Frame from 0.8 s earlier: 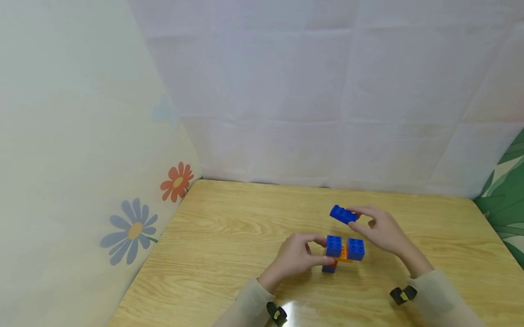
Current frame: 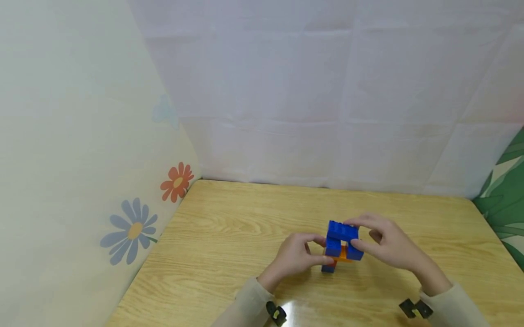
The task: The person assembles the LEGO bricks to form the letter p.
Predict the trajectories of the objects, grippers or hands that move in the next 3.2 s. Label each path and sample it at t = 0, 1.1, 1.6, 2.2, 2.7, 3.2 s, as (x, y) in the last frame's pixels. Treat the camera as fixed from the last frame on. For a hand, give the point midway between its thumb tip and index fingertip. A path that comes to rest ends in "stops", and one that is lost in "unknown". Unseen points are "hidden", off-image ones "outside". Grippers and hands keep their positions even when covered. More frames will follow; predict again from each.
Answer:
long blue LEGO brick: (343, 231) (341, 239) (341, 240) (342, 241) (344, 222) (334, 218)
blue, orange and red LEGO assembly: (338, 254) (338, 255) (338, 256) (338, 257) (337, 246) (329, 241)
left hand: (314, 251) (313, 250) (313, 250) (314, 250) (310, 242) (302, 238)
right hand: (329, 231) (326, 239) (324, 239) (336, 244) (338, 227) (324, 232)

